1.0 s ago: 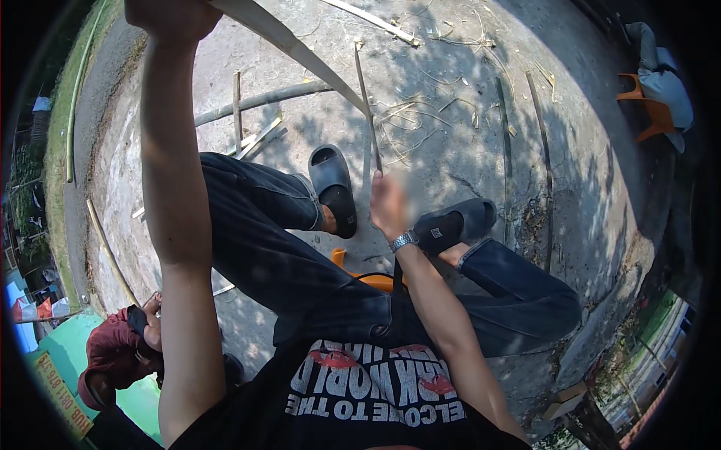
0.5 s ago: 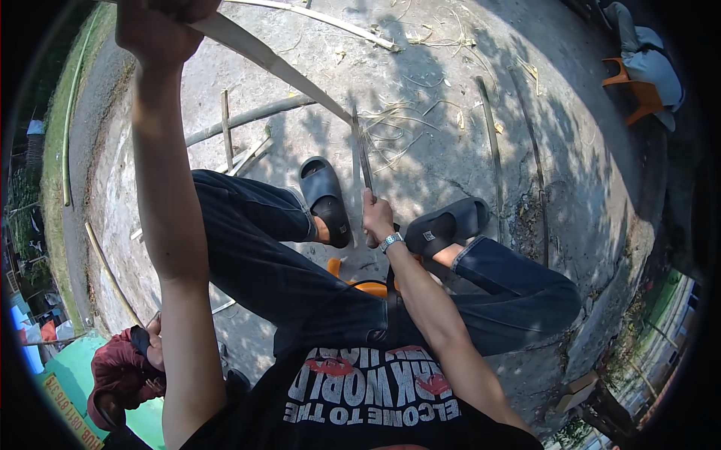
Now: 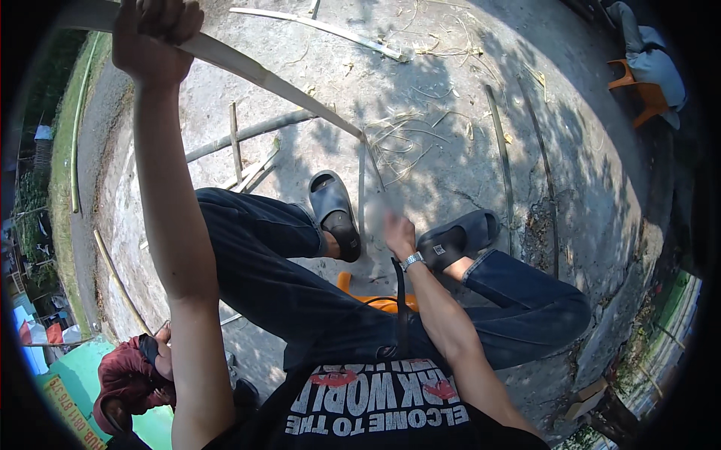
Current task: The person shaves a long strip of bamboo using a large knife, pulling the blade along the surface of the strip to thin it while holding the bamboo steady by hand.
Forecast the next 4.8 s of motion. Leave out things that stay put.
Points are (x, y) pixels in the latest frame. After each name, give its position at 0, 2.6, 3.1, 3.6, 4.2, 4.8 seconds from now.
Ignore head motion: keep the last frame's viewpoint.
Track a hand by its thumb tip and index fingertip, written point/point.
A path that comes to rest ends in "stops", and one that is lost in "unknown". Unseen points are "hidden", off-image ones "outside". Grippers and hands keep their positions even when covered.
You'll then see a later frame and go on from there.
large knife: (375, 171) (375, 174) (386, 179) (327, 133) (352, 151) (350, 161)
long bamboo strip: (237, 63) (232, 83) (225, 67) (215, 67) (224, 96) (167, 71)
left hand: outside/(146, 25) (118, 53)/(116, 48) (125, 20)/(166, 33) (118, 22)/(165, 28) (101, 65)/(176, 47) (92, 83)/(175, 63)
right hand: (388, 204)/(391, 222) (384, 197)/(387, 213) (390, 206)/(394, 220) (343, 206)/(356, 212) (371, 206)/(380, 224) (365, 207)/(372, 223)

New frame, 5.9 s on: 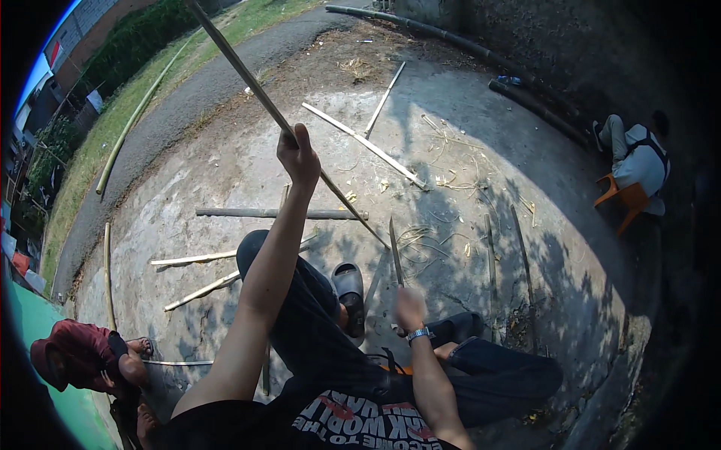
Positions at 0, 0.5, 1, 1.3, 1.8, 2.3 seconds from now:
large knife: (398, 264) (485, 225) (544, 191) (514, 157) (460, 230) (423, 210)
long bamboo strip: (282, 124) (384, 181) (452, 206) (418, 151) (337, 151) (331, 167)
left hand: (297, 120)/(302, 145) (339, 162)/(370, 158) (435, 212)/(426, 196) (425, 163)/(428, 163) (280, 112)/(317, 92) (245, 114)/(289, 131)
right hand: (399, 286)/(394, 301) (458, 218)/(449, 229) (495, 193)/(502, 198) (468, 174)/(477, 184) (434, 276)/(429, 283) (425, 264)/(411, 281)

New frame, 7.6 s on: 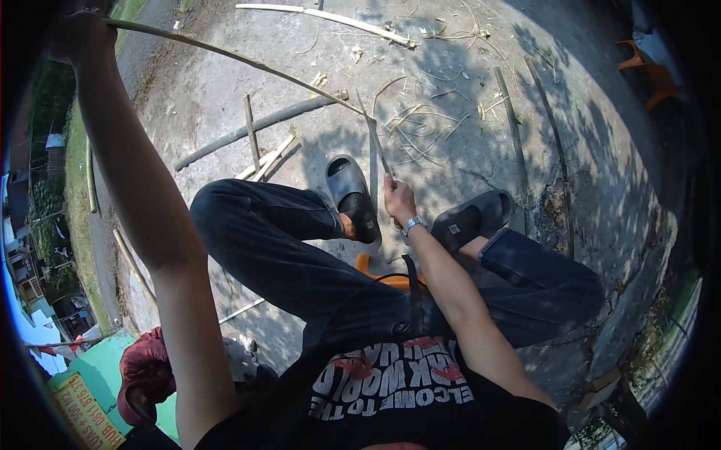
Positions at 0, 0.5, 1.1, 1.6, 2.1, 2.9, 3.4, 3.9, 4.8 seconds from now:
large knife: (376, 144) (378, 142) (383, 155) (376, 131) (397, 140) (395, 137) (331, 109) (314, 107) (418, 156)
long bamboo strip: hidden hidden (221, 51) (237, 79) (248, 118) (230, 100) (199, 55) (220, 64) outside
right hand: (390, 170)/(391, 187) (384, 171)/(386, 187) (381, 173)/(383, 190) (387, 161)/(404, 164) (425, 173)/(440, 163) (420, 176)/(438, 181) (377, 206)/(369, 209) (354, 188)/(361, 195) (423, 187)/(427, 202)

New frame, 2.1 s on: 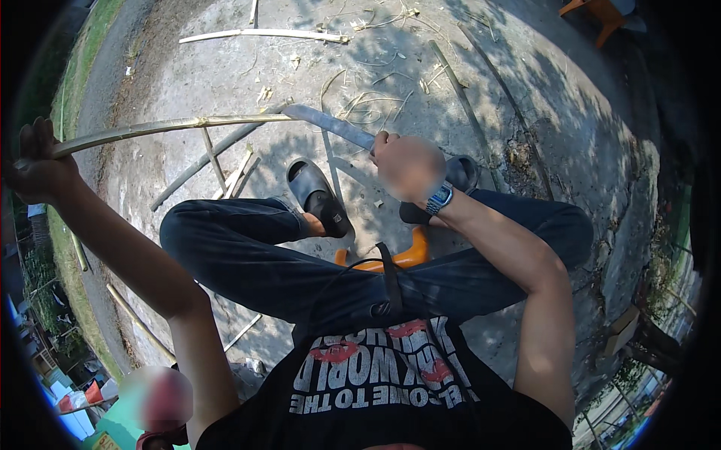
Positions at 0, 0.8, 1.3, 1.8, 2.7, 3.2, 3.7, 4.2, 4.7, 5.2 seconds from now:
large knife: (340, 127) (334, 123) (257, 107) (249, 111) (373, 142) (369, 160) (364, 152) (359, 156) (386, 114) (473, 95)
long bamboo strip: (175, 124) (155, 115) (132, 90) (149, 95) outside (504, 105) stops
long bamboo strip: (265, 33) (265, 33) (265, 33) (265, 33) (265, 33) (265, 33) (269, 23) (263, 22) (217, 30) (184, 126)
right hand: (375, 152)/(388, 139) (365, 153)/(385, 155) (315, 184)/(315, 192) (298, 176)/(310, 183) (384, 170)/(392, 184) (374, 177)/(380, 187) (375, 190)/(376, 202) (371, 188)/(373, 197) (389, 151)/(388, 164) (460, 136)/(441, 147)

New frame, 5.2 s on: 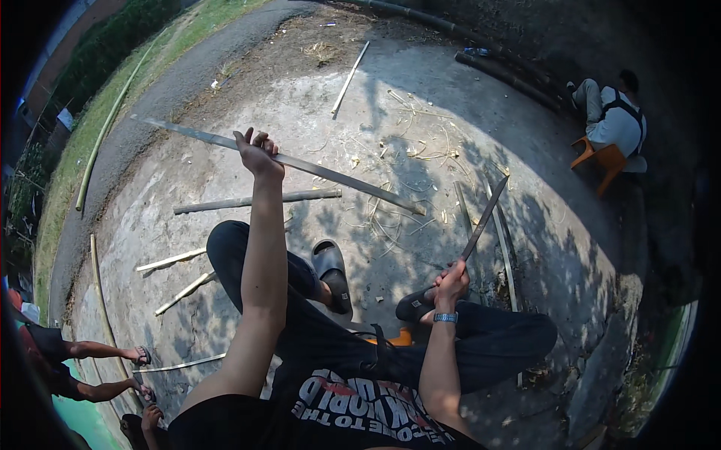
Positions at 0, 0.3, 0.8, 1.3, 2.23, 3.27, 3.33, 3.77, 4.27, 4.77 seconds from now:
large knife: (481, 225) (446, 220) (421, 227) (407, 213) (389, 207) (424, 176) (420, 177) (402, 186) (392, 191) (421, 181)
long bamboo strip: (282, 160) (281, 141) (288, 132) (306, 114) (300, 134) hidden hidden hidden (353, 167) (332, 143)
left hand: (240, 128)/(251, 124) (282, 127)/(283, 130) (301, 128)/(299, 112) (272, 77)/(300, 78) (271, 82)/(294, 96) unknown
right hand: (463, 254)/(447, 260) (442, 259)/(428, 270) (417, 261)/(406, 274) (409, 247)/(406, 262) (395, 228)/(394, 245) (408, 212)/(400, 234) (402, 231)/(398, 252) (395, 227)/(390, 241) (383, 223)/(380, 237) (422, 201)/(410, 222)

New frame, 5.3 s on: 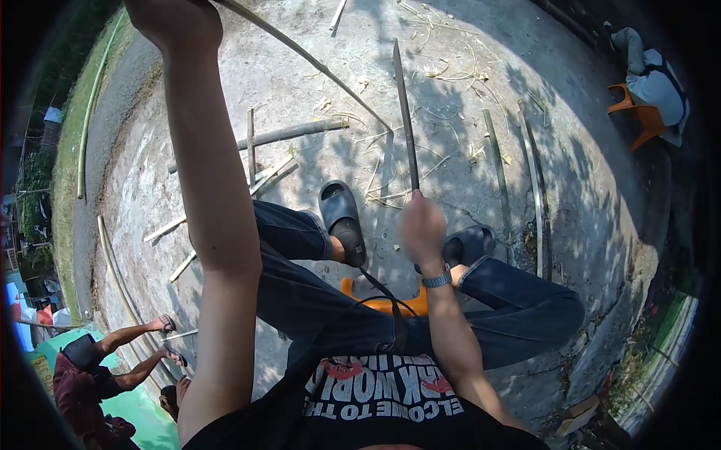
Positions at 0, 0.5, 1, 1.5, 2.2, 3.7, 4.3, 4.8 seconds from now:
large knife: (407, 126) (357, 128) (372, 120) (374, 144) (426, 123) (403, 153) (477, 150) (375, 136)
long bamboo strip: (287, 42) (294, 64) (294, 55) (235, 89) (427, 79) outside (365, 67) (333, 59)
right hand: (419, 189)/(410, 215) (388, 205)/(382, 226) (388, 185)/(392, 203) (384, 191)/(392, 212) (439, 201)/(429, 224) (414, 193)/(408, 216) (477, 228)/(447, 259) (389, 198)/(385, 222)

